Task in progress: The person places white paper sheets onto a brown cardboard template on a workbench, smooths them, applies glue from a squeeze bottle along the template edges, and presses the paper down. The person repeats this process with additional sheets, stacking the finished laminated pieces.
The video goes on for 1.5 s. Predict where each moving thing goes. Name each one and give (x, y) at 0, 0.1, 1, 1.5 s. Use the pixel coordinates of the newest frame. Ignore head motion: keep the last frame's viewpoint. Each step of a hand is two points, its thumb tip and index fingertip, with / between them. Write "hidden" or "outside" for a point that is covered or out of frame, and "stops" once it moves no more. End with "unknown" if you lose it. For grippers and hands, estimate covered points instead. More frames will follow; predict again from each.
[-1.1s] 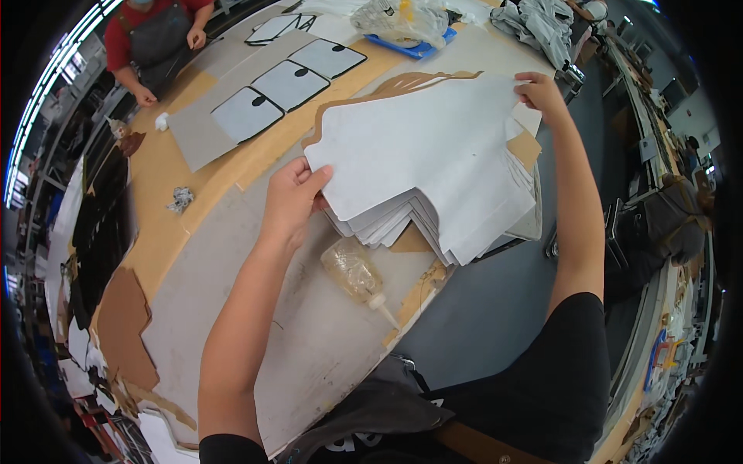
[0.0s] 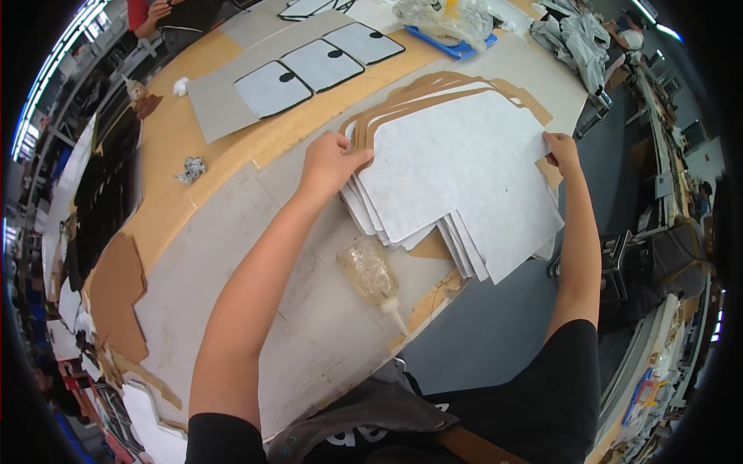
left hand: (369, 154)/(347, 149) (369, 150)/(348, 150) (369, 146)/(367, 141) (366, 143)/(349, 132)
right hand: (541, 133)/(542, 140) (542, 134)/(543, 138) (536, 111)/(537, 111) (533, 125)/(537, 135)

